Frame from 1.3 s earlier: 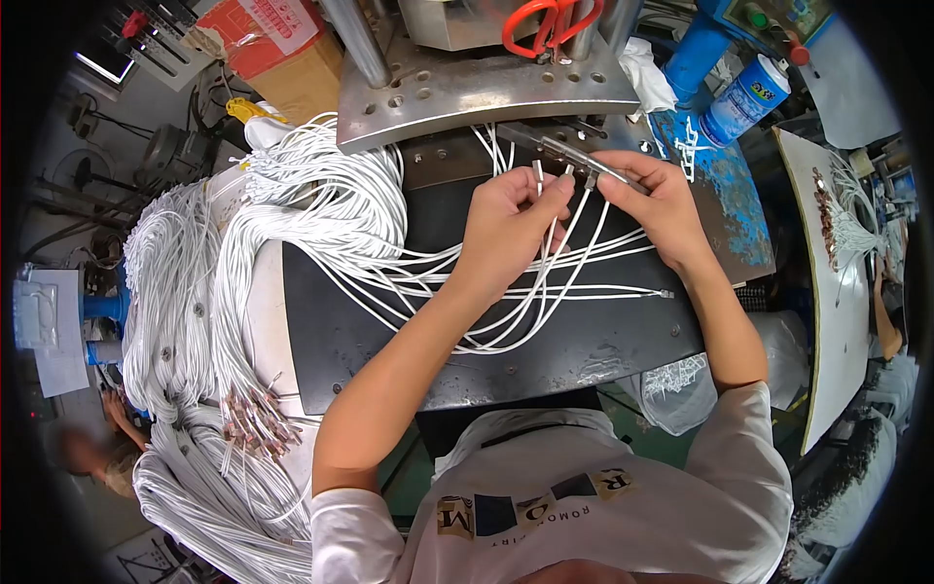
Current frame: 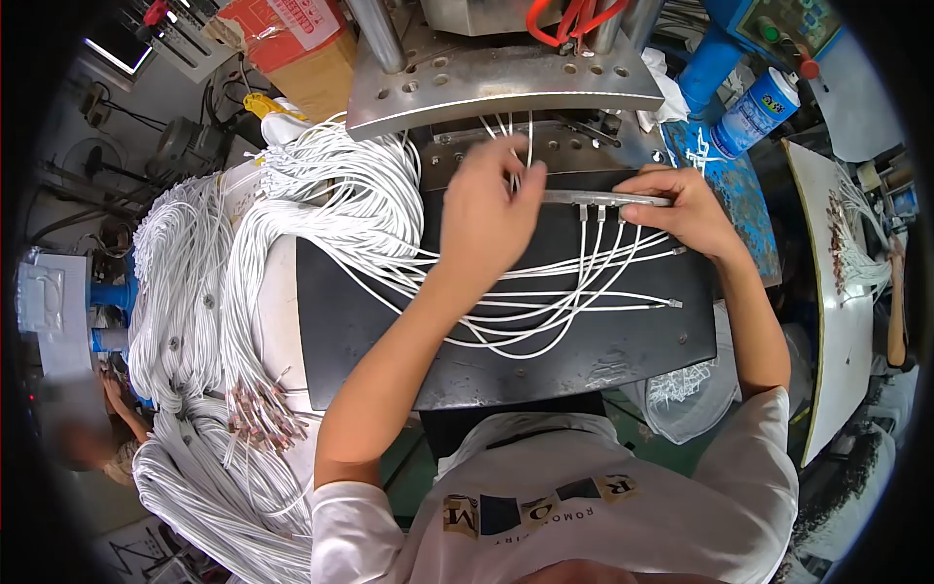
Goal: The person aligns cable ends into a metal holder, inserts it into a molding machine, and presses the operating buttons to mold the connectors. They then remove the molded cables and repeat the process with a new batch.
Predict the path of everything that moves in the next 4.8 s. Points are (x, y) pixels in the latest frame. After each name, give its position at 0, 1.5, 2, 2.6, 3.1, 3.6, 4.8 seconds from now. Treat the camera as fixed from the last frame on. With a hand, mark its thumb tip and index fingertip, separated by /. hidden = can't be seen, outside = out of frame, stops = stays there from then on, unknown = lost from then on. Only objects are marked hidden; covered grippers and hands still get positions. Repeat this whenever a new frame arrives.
metal holder bar: (598, 199) (583, 206) (577, 193) hidden hidden hidden hidden
metal holder bar: hidden (499, 134) (539, 152) stops
white plastic molding runner: hidden (526, 138) (540, 159) stops
small bunch of white cables: (511, 143) (399, 196) hidden hidden hidden hidden hidden
small bunch of white cables: (603, 248) (599, 255) (595, 223) (504, 188) (512, 208) (518, 193) (513, 176)
left hand: (540, 169)/(513, 143) (422, 198)/(410, 176) (618, 282)/(610, 260) (531, 124)/(512, 140) (510, 118)/(487, 85) (518, 147)/(501, 108) (414, 401)/(423, 338)
right hand: (625, 213)/(619, 198) (566, 127)/(577, 120) (635, 203)/(642, 193) (555, 67)/(554, 44) (521, 129)/(522, 107) (548, 144)/(537, 112) (643, 374)/(626, 321)

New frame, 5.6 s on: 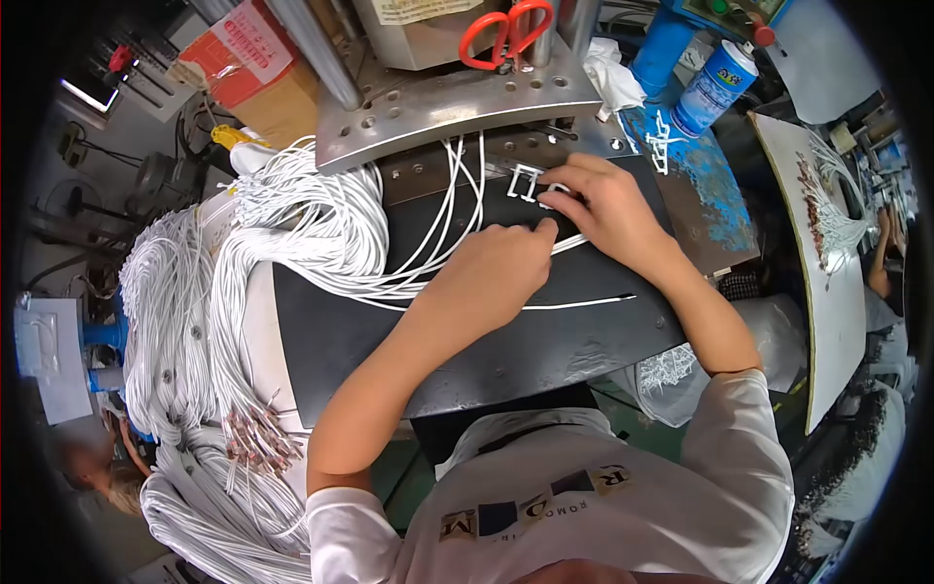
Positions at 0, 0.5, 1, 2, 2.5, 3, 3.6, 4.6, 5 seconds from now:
metal holder bar: (537, 172) (537, 172) (537, 172) (524, 167) (535, 178) (546, 171) (553, 166) (560, 185) (551, 199)
white plastic molding runner: (540, 187) (669, 143) (673, 159) stops
small bunch of white cables: (464, 187) (464, 187) (464, 187) (464, 187) (464, 187) (464, 187) (464, 187) (464, 187) (454, 165)
small bunch of white cables: (555, 248) (623, 329) (530, 252) (535, 252) (537, 250) (542, 238) (547, 238) (562, 244) (563, 249)
left hand: (542, 272)/(535, 250) (651, 342)/(655, 354) (560, 223)/(566, 232) (570, 213)/(569, 231) (561, 208)/(552, 224) (548, 205)/(544, 199) (537, 188)/(538, 192) (542, 205)/(532, 206) (464, 160)/(429, 144)
right hand: (554, 199)/(554, 185) (669, 140)/(678, 133) (572, 190)/(548, 181) (574, 178)/(549, 175) (559, 207)/(552, 182) (576, 195)/(567, 175) (581, 188)/(573, 172) (585, 204)/(581, 183) (576, 213)/(570, 199)

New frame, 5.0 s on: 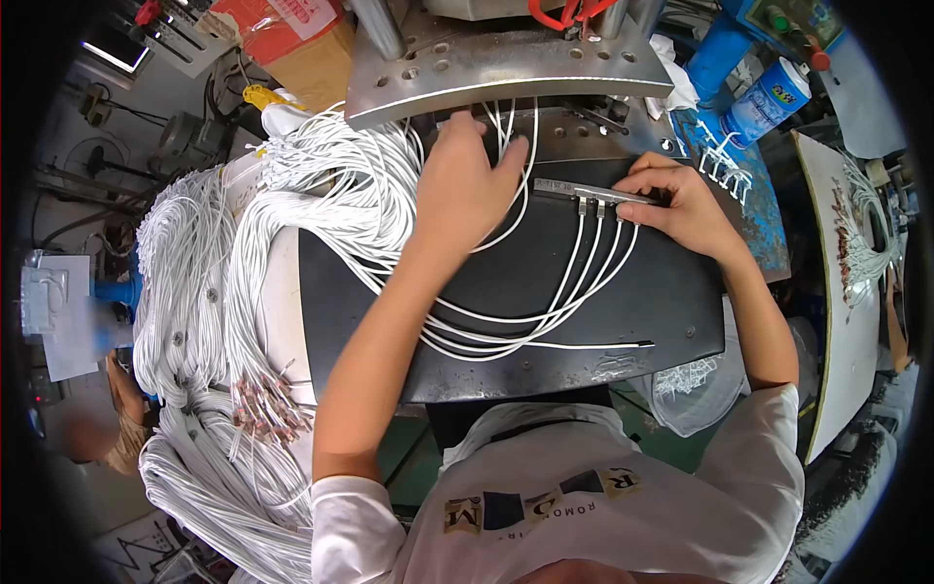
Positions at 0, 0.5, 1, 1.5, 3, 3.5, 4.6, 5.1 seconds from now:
metal holder bar: hidden hidden hidden (531, 119) (548, 147) stops
white plastic molding runner: hidden hidden hidden (546, 116) (545, 152) stops
small bunch of white cables: (511, 146) (500, 131) (489, 114) (294, 190) hidden hidden hidden hidden
small bunch of white cables: (604, 245) (603, 246) (603, 246) (603, 246) (521, 181) (527, 140) stops
left hand: (515, 142)/(479, 121) (520, 121)/(524, 136) (513, 126)/(522, 142) (319, 176)/(298, 173) (529, 112)/(505, 84) (524, 140)/(502, 96) (405, 398)/(392, 349) (277, 265)/(299, 267)
right hand: (624, 211)/(618, 195) (560, 62)/(561, 46) (555, 63)/(553, 46) (583, 108)/(591, 102) (546, 88)/(542, 66) (550, 136)/(536, 99) (618, 394)/(615, 318) (636, 291)/(651, 281)

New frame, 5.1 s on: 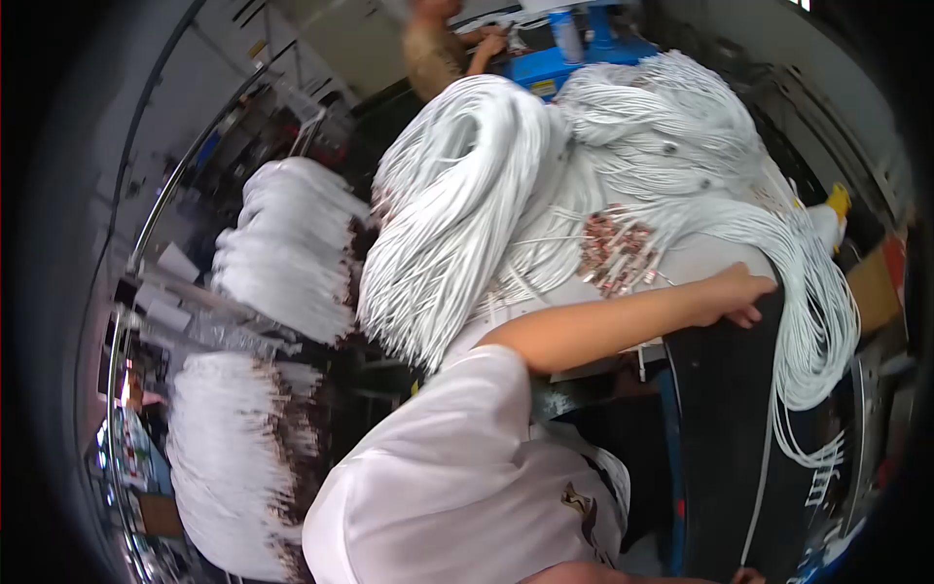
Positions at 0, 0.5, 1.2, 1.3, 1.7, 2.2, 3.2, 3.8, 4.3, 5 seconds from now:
large bundle of white cables: (445, 105) (445, 105) (441, 110) (441, 119) (390, 107) (158, 159) (774, 330) (810, 433) (829, 445) (829, 445)
left hand: (777, 291)/(759, 296) (707, 248)/(702, 227) (456, 112)/(478, 118) (446, 114)/(471, 114) (392, 84)/(411, 91) unknown
right hand: (746, 563)/(744, 571) (802, 503)/(808, 509) (788, 491)/(788, 493) (789, 488)/(789, 491) (757, 487)/(763, 487) (749, 418)/(756, 392) (735, 524)/(703, 503) (772, 545)/(772, 555) (800, 535)/(806, 536) (784, 565)/(783, 567)

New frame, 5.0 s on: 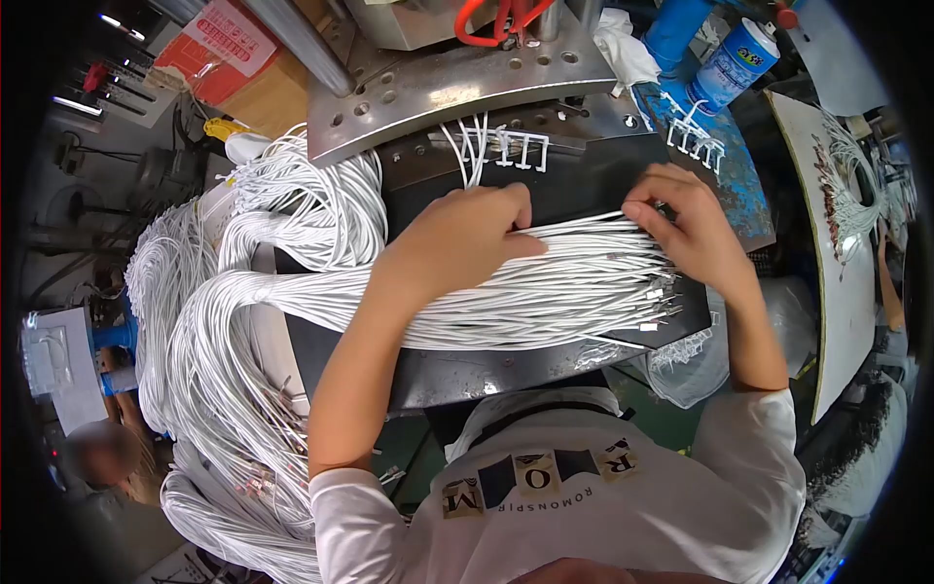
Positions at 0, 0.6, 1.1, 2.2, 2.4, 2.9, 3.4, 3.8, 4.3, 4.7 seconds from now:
metal holder bar: (522, 142) (522, 142) (522, 142) (555, 162) (567, 157) (537, 138) (539, 133) (542, 136) (540, 143) (551, 143)
white plastic molding runner: (514, 149) (553, 175) (688, 137) stops
small bunch of white cables: (562, 226) (546, 225) (596, 247) (546, 221) (547, 228) (549, 214) (553, 212) (553, 214) (557, 219) (563, 217)
left hand: (538, 249)/(520, 226) (533, 238)/(525, 234) (614, 270)/(591, 269) (571, 190)/(582, 200) (574, 198)/(580, 211) (579, 194)/(575, 198) (573, 179)/(565, 193) (568, 177)/(567, 198) (562, 178)/(567, 189) (562, 173)/(558, 187)
right hand: (629, 206)/(634, 201) (578, 186)/(569, 170) (672, 100)/(681, 85) (589, 173)/(602, 152) (593, 175)/(611, 161) (583, 155)/(559, 150) (584, 152)/(564, 141) (572, 174)/(560, 140) (576, 172)/(562, 144) (584, 167)/(574, 145)

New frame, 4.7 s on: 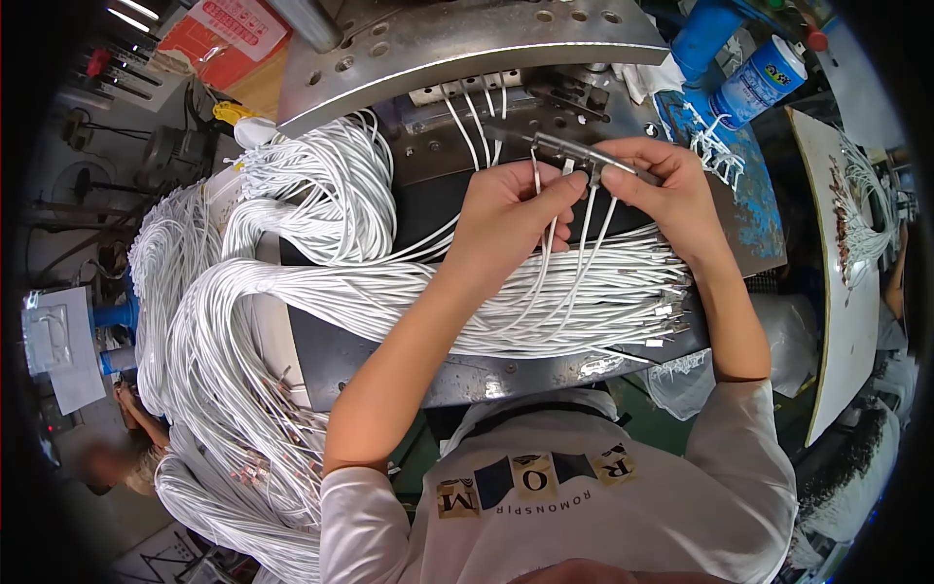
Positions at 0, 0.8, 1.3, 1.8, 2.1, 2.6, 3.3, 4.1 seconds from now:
metal holder bar: (572, 150) (584, 156) (575, 198) (575, 198) (575, 198) (575, 198) (561, 160) hidden
metal holder bar: hidden hidden hidden hidden hidden (496, 143) (521, 153) (521, 153)
small bunch of white cables: (482, 139) (482, 139) (483, 127) (476, 127) (518, 164) (317, 222) hidden hidden
small bunch of white cables: (578, 226) (587, 224) (590, 246) (590, 246) (590, 246) (590, 246) (567, 207) (517, 153)
left hand: (580, 182)/(576, 196) (561, 184)/(559, 187) (509, 126)/(505, 131) (494, 128)/(503, 147) (503, 191)/(510, 203) (352, 229)/(346, 208) (600, 252)/(587, 229) (509, 106)/(489, 105)
right hand: (604, 178)/(594, 152) (611, 184)/(609, 153) (556, 90)/(552, 70) (529, 63)/(524, 26) (529, 54)/(522, 26) (565, 126)/(573, 109) (606, 156)/(614, 144) (543, 48)/(533, 27)

